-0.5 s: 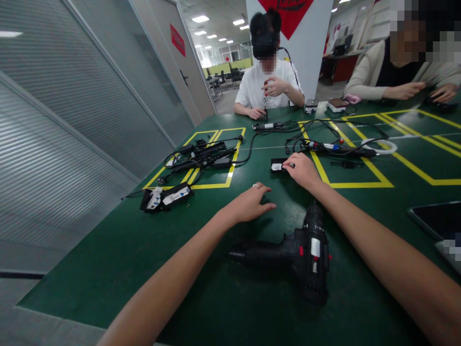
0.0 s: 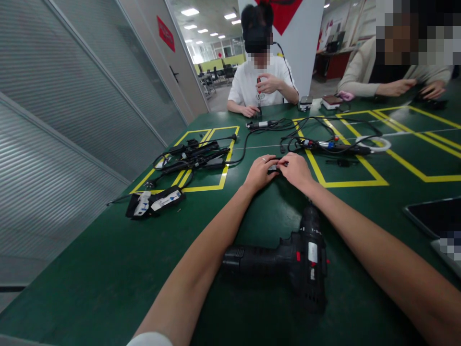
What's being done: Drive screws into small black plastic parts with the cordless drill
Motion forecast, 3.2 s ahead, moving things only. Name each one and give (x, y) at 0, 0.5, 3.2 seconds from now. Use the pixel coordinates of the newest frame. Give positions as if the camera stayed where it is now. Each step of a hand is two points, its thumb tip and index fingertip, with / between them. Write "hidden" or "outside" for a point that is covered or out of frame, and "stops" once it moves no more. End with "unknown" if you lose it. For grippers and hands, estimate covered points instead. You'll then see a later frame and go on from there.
small black plastic housing: (274, 167) (275, 168) (119, 264)
left hand: (278, 173)/(281, 161) (279, 173)/(280, 161) (125, 251)/(111, 228)

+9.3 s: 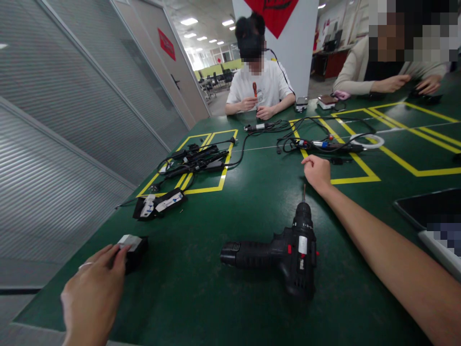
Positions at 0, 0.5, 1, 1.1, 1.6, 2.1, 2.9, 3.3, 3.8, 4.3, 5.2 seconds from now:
black cordless drill: (287, 254) (287, 254) (287, 254) (287, 254) (287, 254) (287, 254) (289, 250) (293, 246) (321, 179) (339, 189) (321, 208)
small black plastic housing: (133, 254) (145, 246) (156, 239) (159, 237) (255, 179) (271, 173) (270, 175) (270, 175) (270, 175) (271, 174) (272, 169)
silver metal plate: (129, 243) (146, 238) (161, 234) (165, 233) (257, 181) (273, 174) (270, 177) (270, 177) (270, 177) (270, 175) (271, 170)
right hand: (310, 164)/(302, 163) (310, 164)/(301, 164) (310, 164)/(301, 164) (310, 164)/(301, 164) (311, 163)/(303, 162) (311, 163)/(302, 163) (320, 163)/(312, 162) (323, 178)/(319, 172) (313, 202)/(302, 181) (316, 192)/(318, 188) (301, 211)/(301, 209)

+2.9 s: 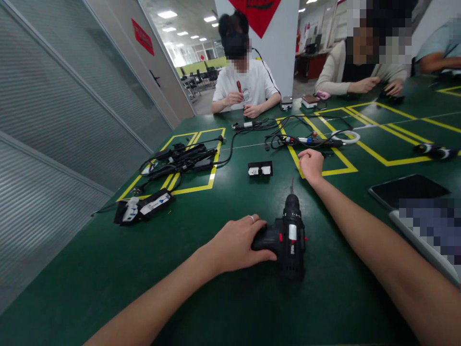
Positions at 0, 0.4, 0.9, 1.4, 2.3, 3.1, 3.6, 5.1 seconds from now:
black cordless drill: (281, 240) (284, 236) (307, 171) (324, 178) (309, 198) (303, 203) (306, 202) (302, 201)
left hand: (275, 258)/(270, 225) (269, 255)/(269, 234) (301, 184)/(307, 180) (265, 173)/(263, 162) (262, 166)/(265, 163) stops
right hand: (307, 158)/(298, 157) (310, 172)/(306, 165) (301, 191)/(291, 172) (303, 182)/(305, 178) (290, 200)/(291, 199) (287, 206)/(288, 207) (288, 205)/(288, 204) (286, 207)/(283, 199)

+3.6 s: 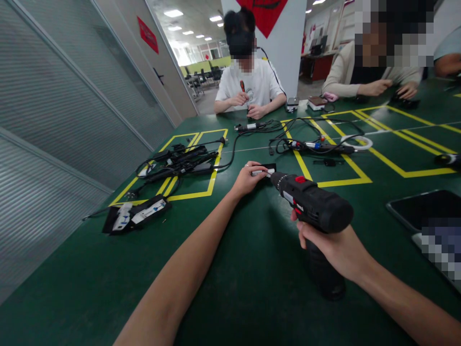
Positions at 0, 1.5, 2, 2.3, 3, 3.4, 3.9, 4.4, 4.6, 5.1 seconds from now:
right hand: (297, 225)/(296, 223) (295, 226)/(290, 215) (295, 226)/(291, 221) (298, 224)/(293, 221) (294, 226)/(293, 224) stops

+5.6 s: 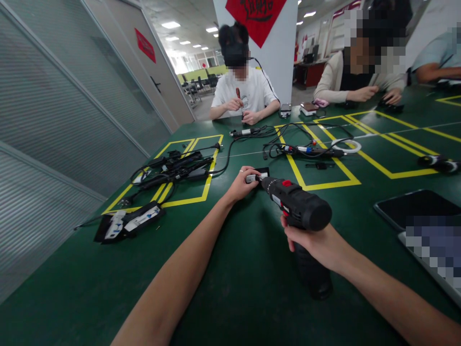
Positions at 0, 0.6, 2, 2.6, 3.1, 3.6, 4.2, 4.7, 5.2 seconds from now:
black cordless drill: (303, 219) (302, 218) (290, 207) stops
right hand: (285, 234)/(283, 229) (286, 233)/(283, 229) (275, 218)/(275, 218) (274, 215)/(275, 211) (275, 218)/(275, 215) stops

